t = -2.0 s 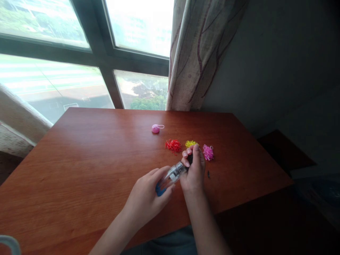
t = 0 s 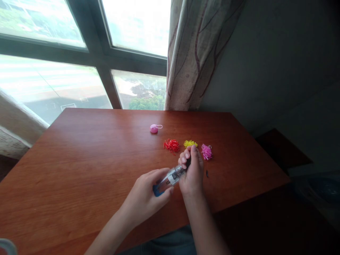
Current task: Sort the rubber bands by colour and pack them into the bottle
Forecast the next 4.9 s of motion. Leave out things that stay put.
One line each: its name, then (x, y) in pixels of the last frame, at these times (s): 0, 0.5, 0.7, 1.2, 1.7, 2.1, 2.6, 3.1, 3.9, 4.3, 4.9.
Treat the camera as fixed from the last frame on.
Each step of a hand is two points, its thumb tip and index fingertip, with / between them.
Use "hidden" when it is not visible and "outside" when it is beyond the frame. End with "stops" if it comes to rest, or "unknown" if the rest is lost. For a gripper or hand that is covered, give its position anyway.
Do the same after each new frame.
bunch of black rubber bands: (188, 163) (186, 162) (187, 162) (189, 162) (187, 162) (183, 166) (183, 167) (181, 168) (182, 168) (177, 171) (177, 170)
left hand: (168, 189)/(174, 178) (169, 186)/(174, 174) (169, 185)/(173, 174) (168, 189)/(173, 179) (168, 186)/(172, 179) (169, 184)/(173, 175) (169, 184)/(175, 170) stops
right hand: (193, 145)/(189, 152) (190, 151)/(188, 148) (196, 148)/(189, 150) (195, 146)/(188, 150) (193, 149)/(188, 152) (185, 159)/(187, 153) (190, 156)/(190, 152) (184, 161)/(191, 149) (195, 158)/(193, 152) (182, 165)/(189, 149) (192, 145)/(188, 147)

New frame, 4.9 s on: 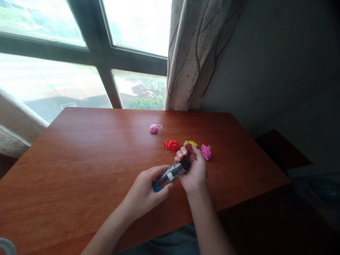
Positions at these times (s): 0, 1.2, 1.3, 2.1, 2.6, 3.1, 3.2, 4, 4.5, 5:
clear plastic bottle: (164, 180) (166, 182) (166, 182) (166, 178) (163, 175) (159, 173) (154, 171) (154, 174) (157, 178) (158, 174)
bunch of black rubber bands: (177, 170) (173, 177) (172, 177) (170, 175) (165, 173) (159, 175) (152, 173) (152, 177) (154, 180) (160, 171)
single black rubber band: (207, 174) (207, 174) (207, 174) (207, 174) (207, 174) (207, 174) (207, 174) (184, 169) (169, 166) hidden
left hand: (168, 185)/(174, 171) (170, 188)/(177, 174) (171, 187)/(178, 172) (172, 183)/(176, 167) (173, 178)/(172, 163) (167, 178)/(166, 162) (163, 175)/(161, 160) (163, 179)/(163, 163) (166, 183)/(167, 165) (163, 180)/(163, 163)
right hand: (192, 145)/(188, 147) (197, 144)/(187, 150) (196, 146)/(186, 149) (192, 153)/(190, 137) (187, 159)/(180, 141) (208, 155)/(204, 150) (209, 160)/(207, 159) (192, 169)/(187, 168) (174, 167)/(168, 166) (171, 166)/(164, 159)

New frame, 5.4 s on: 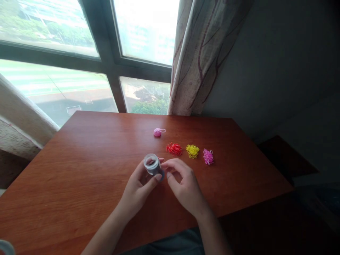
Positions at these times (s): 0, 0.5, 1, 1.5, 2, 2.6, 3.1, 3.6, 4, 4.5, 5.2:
clear plastic bottle: (154, 168) (148, 166) (149, 168) (151, 171) (152, 171) (156, 173) (161, 166) (161, 167) (161, 167) stops
bunch of black rubber bands: (155, 169) (147, 166) (149, 168) (152, 169) (153, 169) (154, 176) (158, 169) (158, 169) (158, 170) stops
bunch of red rubber bands: (174, 149) (174, 149) (174, 149) (167, 148) (171, 148) (177, 149) (180, 139) stops
left hand: (161, 176)/(160, 161) (158, 173)/(155, 159) (158, 173)/(155, 161) (159, 175)/(157, 164) (160, 176)/(158, 165) (164, 177)/(165, 162) (165, 170)/(170, 160) (165, 171)/(170, 162) (164, 171)/(169, 162) (164, 171)/(168, 165) (164, 172)/(167, 167)
right hand: (170, 173)/(162, 167) (170, 174)/(162, 164) (180, 151)/(178, 146) (163, 146)/(170, 143) (166, 145)/(167, 148) (179, 133)/(179, 144) (186, 127)/(183, 136) (184, 132)/(183, 138) (183, 133)/(184, 141) stops

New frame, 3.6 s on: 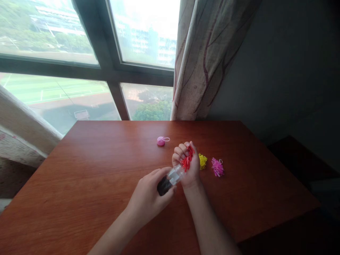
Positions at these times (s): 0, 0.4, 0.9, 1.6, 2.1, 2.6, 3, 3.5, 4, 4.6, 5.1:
bunch of black rubber bands: (164, 186) (163, 187) (162, 187) (161, 188) stops
bunch of red rubber bands: (187, 159) (187, 160) (187, 160) (186, 161) (184, 160) (184, 163) (182, 164) (178, 167) stops
left hand: (171, 188)/(176, 177) (170, 188)/(175, 176) (170, 189)/(174, 181) (170, 189)/(173, 182) (168, 187)/(172, 178) (165, 188)/(170, 180) (167, 187)/(171, 179) (168, 189)/(172, 183) (170, 186)/(174, 174) (171, 186)/(175, 175) (169, 187)/(171, 181)
right hand: (190, 142)/(190, 149) (190, 144)/(190, 152) (189, 145)/(190, 154) (188, 145)/(188, 153) (187, 144)/(186, 150) (188, 142)/(188, 150) (188, 141)/(185, 152) (185, 142)/(182, 154) (185, 144)/(180, 155) (185, 145)/(181, 149) (182, 148)/(179, 150)

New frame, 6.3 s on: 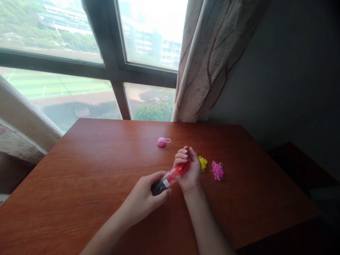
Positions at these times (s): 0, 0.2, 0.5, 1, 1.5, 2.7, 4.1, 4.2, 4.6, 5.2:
clear plastic bottle: (161, 185) (160, 187) (160, 188) (159, 187) (159, 197) (161, 196) (157, 188) (158, 188) (158, 190) (159, 187)
bunch of black rubber bands: (158, 188) (157, 189) (156, 191) (156, 190) (156, 197) (159, 196) (154, 189) (154, 189) (155, 191) (157, 188)
bunch of red rubber bands: (180, 169) (180, 171) (179, 175) (176, 174) (176, 185) (177, 184) (176, 172) stops
left hand: (169, 192)/(172, 184) (168, 193)/(172, 186) (169, 194)/(171, 189) (167, 193)/(170, 188) (170, 205)/(169, 202) (175, 204)/(172, 200) (169, 194)/(165, 193) (169, 195)/(166, 192) (170, 199)/(168, 194) (171, 196)/(169, 191)
right hand: (189, 148)/(188, 149) (190, 148)/(189, 149) (186, 148)/(185, 152) (183, 146)/(179, 153) (179, 153)/(176, 164) (186, 145)/(183, 155) (176, 149)/(174, 153) (177, 149)/(176, 152) (181, 148)/(177, 154) (184, 147)/(179, 158)

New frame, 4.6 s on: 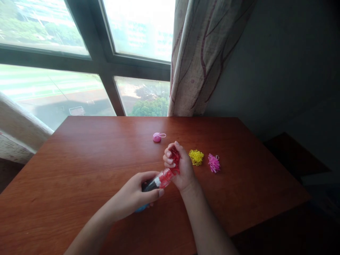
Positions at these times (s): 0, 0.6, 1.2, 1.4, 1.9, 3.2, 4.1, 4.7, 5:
clear plastic bottle: (153, 186) (155, 183) (155, 184) (155, 181) (154, 180) (153, 178) (157, 184) stops
left hand: (165, 193)/(164, 189) (167, 191)/(164, 185) (167, 190)/(164, 188) (167, 186)/(165, 185) (167, 183)/(164, 182) (165, 187)/(161, 182) (169, 192)/(167, 187) (170, 190)/(170, 184) (169, 190)/(170, 180)
right hand: (175, 143)/(171, 149) (178, 142)/(173, 152) (180, 141)/(175, 153) (180, 142)/(173, 149) (172, 158)/(173, 143) (173, 148)/(173, 144) (189, 141)/(188, 140) (187, 142)/(186, 140) (183, 142)/(182, 142)

